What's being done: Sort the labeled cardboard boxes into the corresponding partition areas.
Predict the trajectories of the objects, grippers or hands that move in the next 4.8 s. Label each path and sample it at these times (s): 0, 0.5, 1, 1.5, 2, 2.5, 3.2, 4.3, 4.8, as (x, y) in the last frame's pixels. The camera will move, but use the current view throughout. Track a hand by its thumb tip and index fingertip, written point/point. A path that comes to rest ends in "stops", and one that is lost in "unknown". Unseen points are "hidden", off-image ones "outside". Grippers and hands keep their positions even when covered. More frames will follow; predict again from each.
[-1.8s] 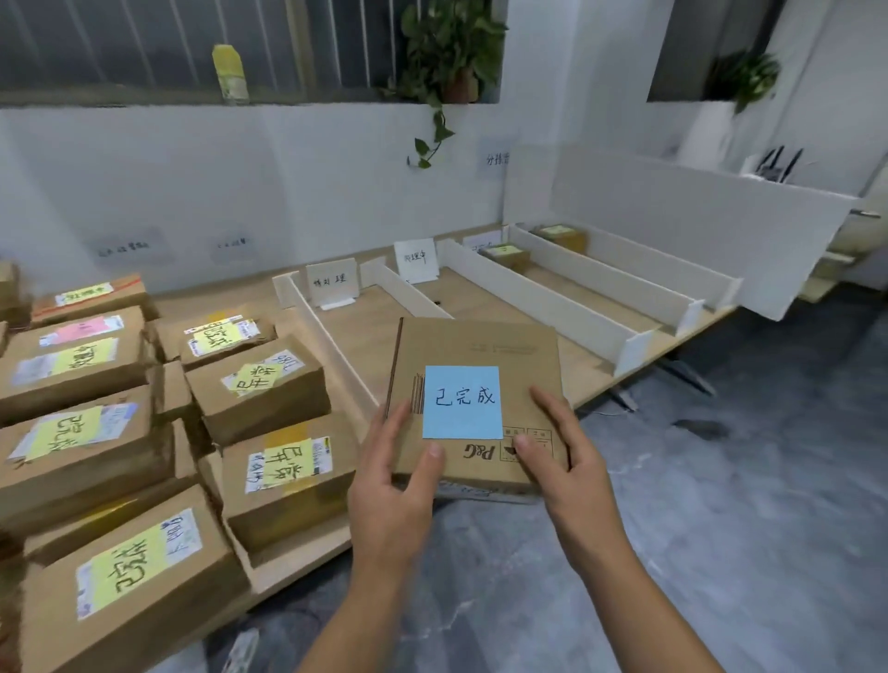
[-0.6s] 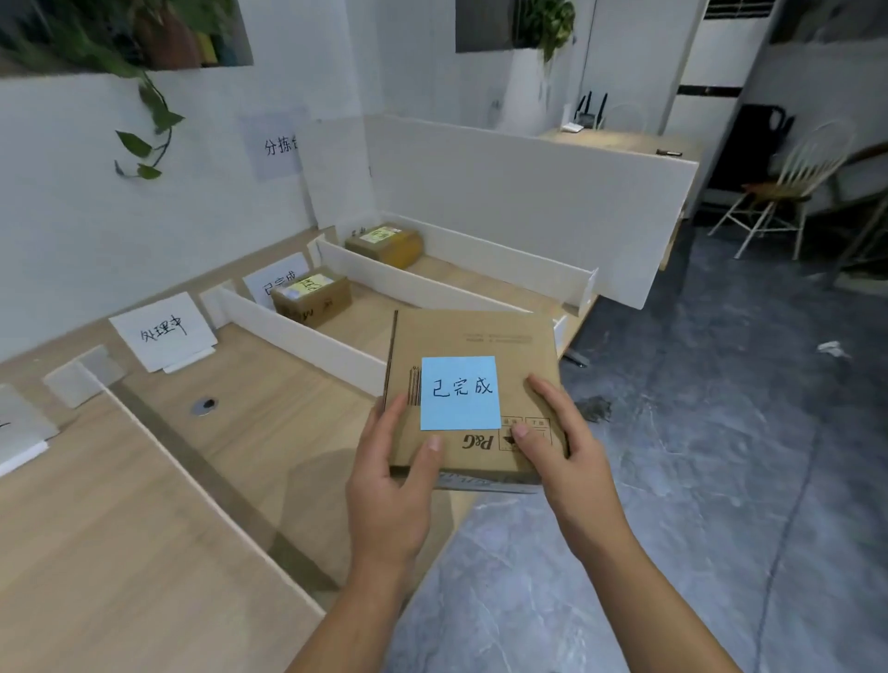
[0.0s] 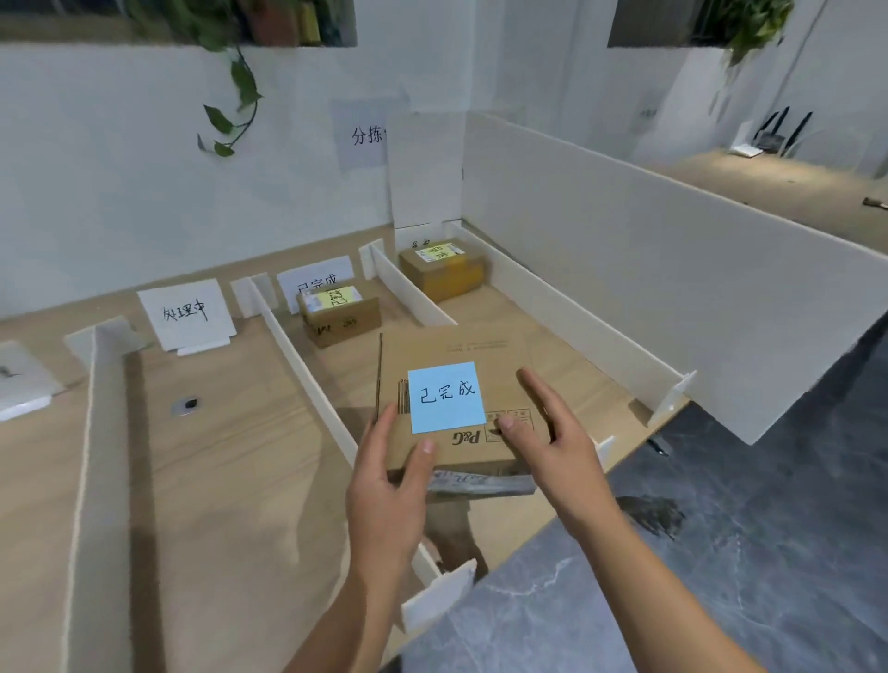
cardboard box with blue note: (455, 405) (412, 362) (377, 351) (356, 334) (357, 325) stops
left hand: (427, 440)/(395, 399) (402, 364)/(371, 350) (376, 341)/(348, 340) (360, 316)/(330, 319) (354, 302)/(323, 301) (267, 379)/(211, 365) unknown
right hand: (500, 413)/(520, 364) (440, 349)/(446, 321) (403, 328)/(403, 308) (383, 308)/(383, 294) (385, 295)/(385, 281) (321, 340)/(310, 317) outside outside outside

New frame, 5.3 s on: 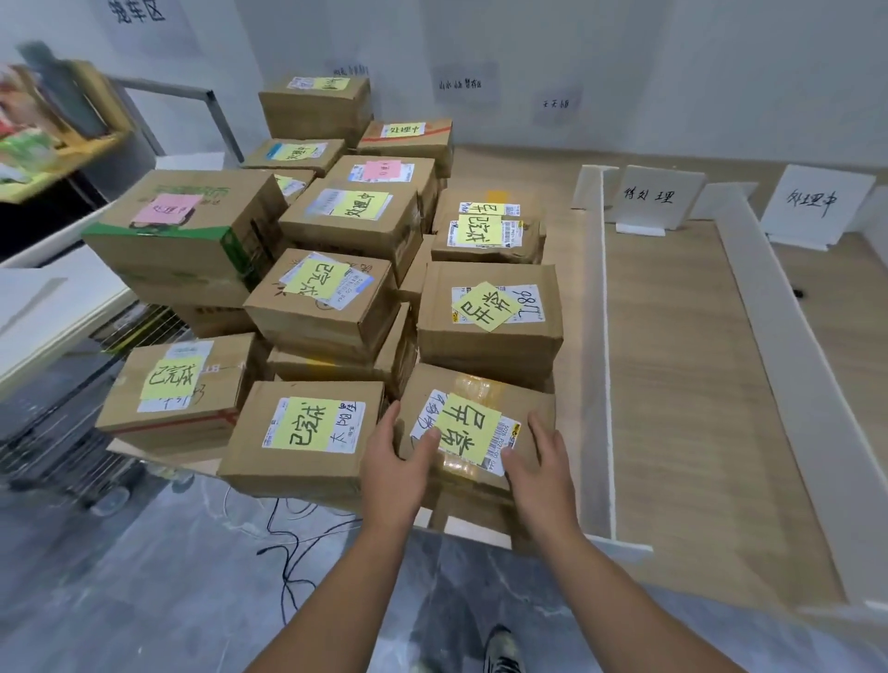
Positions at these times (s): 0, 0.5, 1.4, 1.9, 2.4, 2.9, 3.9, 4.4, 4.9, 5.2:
yellow-taped box with yellow 异常 note: (475, 436) (482, 434) outside outside outside outside outside outside outside outside
left hand: (433, 424)/(394, 396) (412, 477)/(390, 428) outside unknown
right hand: (507, 442)/(529, 407) (523, 481)/(560, 426) outside unknown

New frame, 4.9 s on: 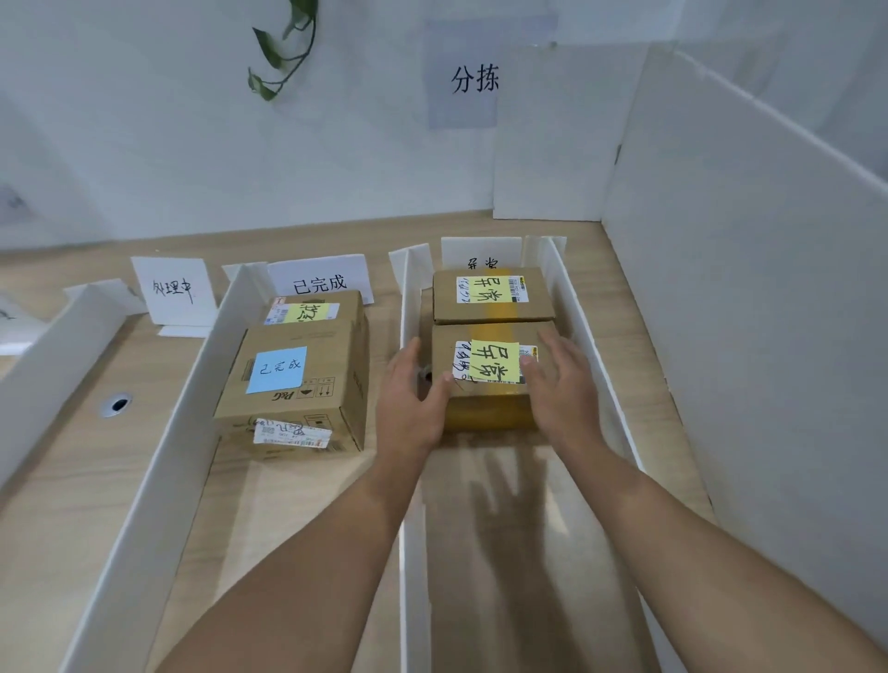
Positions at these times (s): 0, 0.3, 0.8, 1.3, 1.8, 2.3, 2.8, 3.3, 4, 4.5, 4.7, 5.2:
left hand: (444, 372)/(414, 339) (315, 462)/(278, 403) outside unknown
right hand: (528, 356)/(540, 331) (423, 425)/(431, 385) outside outside outside outside outside outside outside unknown

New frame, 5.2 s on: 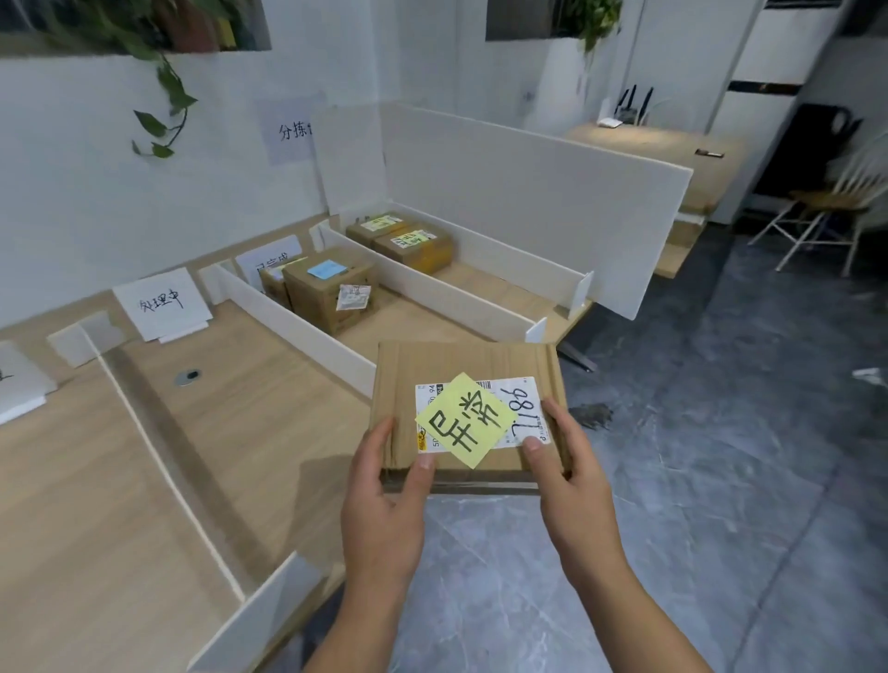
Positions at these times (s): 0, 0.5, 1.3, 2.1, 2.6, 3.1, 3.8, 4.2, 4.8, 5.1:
box with tilted 异常 note and handwritten number: (469, 416) (510, 307) (485, 229) (454, 257) stops
left hand: (426, 454)/(395, 416) (481, 324)/(460, 299) (480, 240)/(456, 231) (454, 262)/(429, 263) (450, 263)/(425, 265) (440, 241)/(417, 233) (334, 352)/(283, 356) (205, 476)/(114, 513) outside unknown
right hand: (530, 438)/(544, 395) (552, 315)/(562, 288) (516, 219)/(513, 209) (474, 245)/(470, 238) (470, 245)/(466, 240) (463, 225)/(456, 219) (358, 312)/(338, 299) (234, 396)/(200, 388) outside outside

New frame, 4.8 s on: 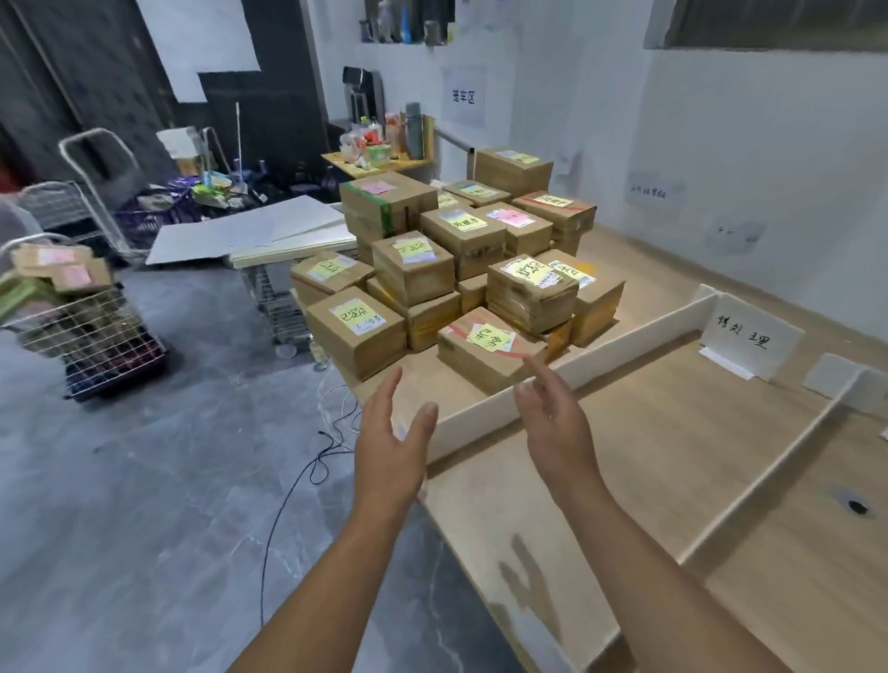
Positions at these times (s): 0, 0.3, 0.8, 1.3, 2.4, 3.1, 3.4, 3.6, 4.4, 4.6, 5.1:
box with yellow 已完成 note and handwritten label: (357, 330) (357, 330) (357, 330) (355, 325) (317, 315) (381, 540) outside outside outside outside outside
left hand: (431, 398)/(400, 359) (332, 351)/(307, 322) (285, 306)/(280, 286) (321, 302)/(322, 290) (289, 299)/(296, 268) (344, 475)/(385, 414) (404, 609)/(464, 534) outside/(565, 638) outside outside outside
right hand: (520, 375)/(522, 350) (404, 339)/(409, 318) (344, 309)/(358, 298) (362, 319)/(382, 311) (301, 327)/(323, 315) (326, 612)/(358, 648) outside outside unknown

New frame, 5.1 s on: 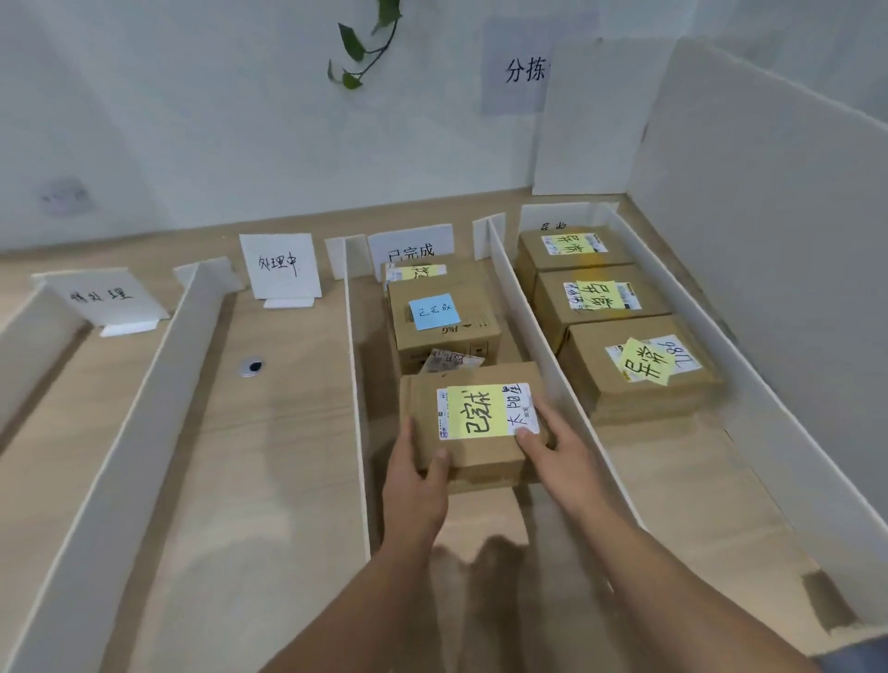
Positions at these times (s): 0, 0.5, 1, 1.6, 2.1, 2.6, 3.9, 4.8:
box with yellow 已完成 note and handwritten label: (475, 422) (462, 409) (462, 405) (468, 411) stops
left hand: (441, 446)/(407, 410) (433, 429)/(399, 401) (433, 421)/(400, 396) (56, 598)/outside outside outside outside unknown
right hand: (521, 428)/(529, 392) (498, 412)/(508, 381) (503, 404)/(512, 374) (220, 505)/(239, 454) outside outside outside unknown

